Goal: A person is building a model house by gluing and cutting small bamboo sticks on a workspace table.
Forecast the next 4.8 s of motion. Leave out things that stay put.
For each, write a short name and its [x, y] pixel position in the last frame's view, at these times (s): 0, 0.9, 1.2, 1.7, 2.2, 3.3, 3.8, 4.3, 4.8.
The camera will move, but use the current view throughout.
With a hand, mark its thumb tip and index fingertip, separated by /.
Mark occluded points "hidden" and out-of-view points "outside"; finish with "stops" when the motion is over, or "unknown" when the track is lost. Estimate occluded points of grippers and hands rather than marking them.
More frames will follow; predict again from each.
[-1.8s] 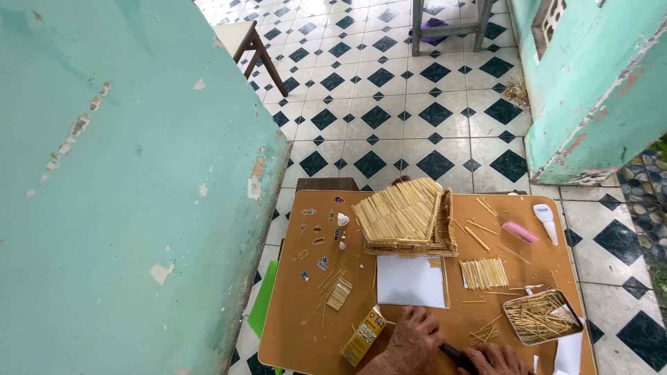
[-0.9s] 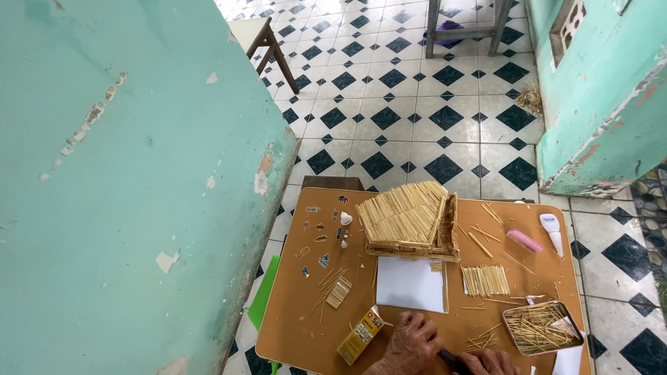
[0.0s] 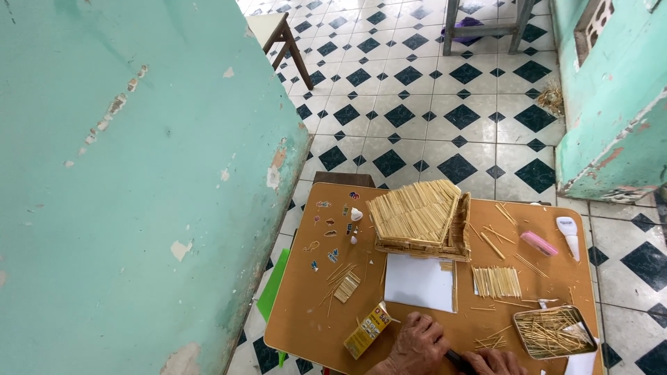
left hand: [440, 341]/[441, 341] [383, 337]/[373, 299] [387, 331]/[377, 295] [420, 328]/[419, 314] [320, 259]/[321, 248] [329, 275]/[331, 271] [330, 270]/[329, 273] [327, 275]/[328, 271] [331, 270]/[328, 272]
right hand: [460, 371]/[462, 352] [482, 362]/[487, 344] [552, 340]/[554, 323] [523, 278]/[521, 269] [520, 272]/[528, 268] [355, 271]/[342, 261] [346, 264]/[342, 261] [336, 267]/[340, 269] [336, 262]/[339, 265]

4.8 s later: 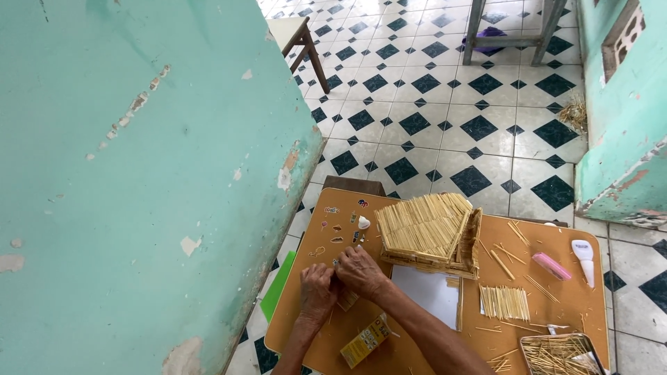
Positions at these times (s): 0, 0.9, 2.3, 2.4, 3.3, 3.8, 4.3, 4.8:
thin bamboo stick: hidden hidden hidden hidden [378, 296] [419, 319] hidden hidden
left hand: [338, 276]/[335, 278] [338, 277]/[333, 271] [340, 276]/[335, 272] [339, 275]/[335, 271] [376, 298]/[375, 302] [420, 324]/[416, 327] [451, 364]/[447, 363] [455, 358]/[451, 356]
right hand: [343, 268]/[347, 272] [344, 269]/[347, 270] [342, 266]/[347, 268] [343, 265]/[348, 268] [379, 294]/[383, 294] [424, 321]/[421, 314] [452, 358]/[451, 355] [458, 362]/[457, 361]

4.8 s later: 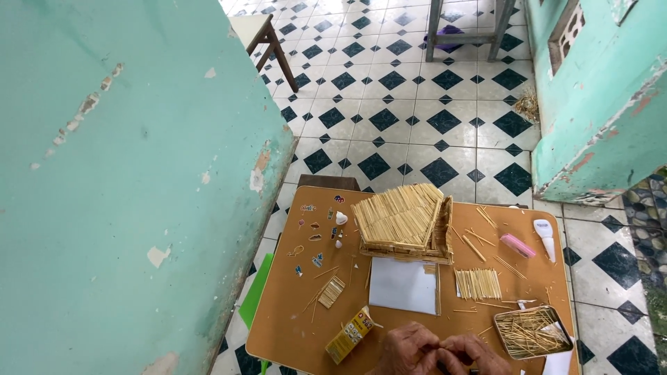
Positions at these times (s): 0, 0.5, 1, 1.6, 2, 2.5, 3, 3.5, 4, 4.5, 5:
large black scissors: [445, 357] [445, 357] [445, 357] [445, 357] [445, 357] [445, 357] [445, 357] [445, 357] [445, 357] [445, 357] [459, 374]
thin bamboo stick: hidden hidden hidden [441, 344] [438, 340] [440, 339] [442, 339] [438, 327] [431, 318] [425, 306] [428, 296]
left hand: [439, 345]/[435, 344] [440, 345]/[440, 341] [436, 342]/[436, 342] [441, 347]/[439, 346] [441, 344]/[439, 343] [435, 349]/[438, 349] [441, 339]/[437, 337] [439, 323]/[437, 325] [429, 310]/[427, 311] [421, 295]/[420, 297] [425, 291]/[424, 295]

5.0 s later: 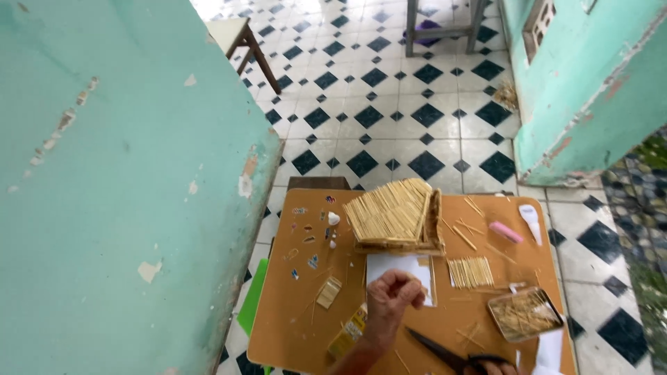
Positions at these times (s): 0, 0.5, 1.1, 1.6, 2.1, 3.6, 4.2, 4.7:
large black scissors: [459, 364] [461, 374] [556, 340] [588, 296] [620, 300] [594, 330] [601, 335] [517, 341]
thin bamboo stick: [423, 289] [429, 287] [461, 275] [491, 277] [521, 266] [557, 294] [546, 286] [504, 333]
left hand: [421, 284]/[420, 288] [425, 281]/[424, 281] [458, 271]/[452, 268] [492, 279]/[493, 271] [520, 271]/[527, 262] [556, 301]/[564, 300] [544, 295]/[538, 297] [500, 338]/[501, 341]
right hand: [468, 352]/[476, 350] outside/[495, 368] [512, 359]/[521, 341] [530, 317]/[537, 290] [568, 331]/[560, 306] [570, 353]/[579, 350] [571, 333]/[586, 341] [506, 342]/[533, 333]

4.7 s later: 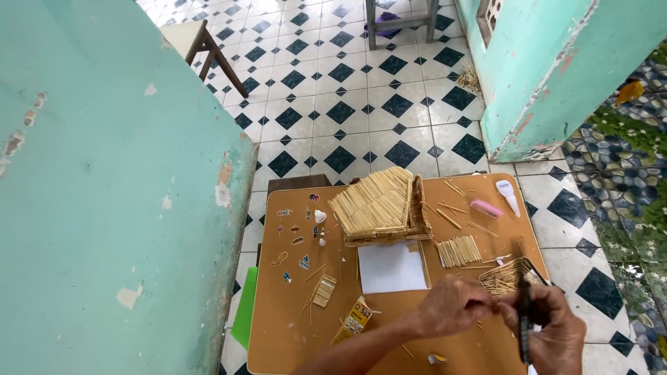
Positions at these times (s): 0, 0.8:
large black scissors: [522, 300] [469, 277]
thin bamboo stick: [496, 303] [440, 293]
left hand: [492, 309]/[493, 311] [428, 293]/[432, 293]
right hand: [498, 312]/[522, 299] [451, 293]/[466, 284]

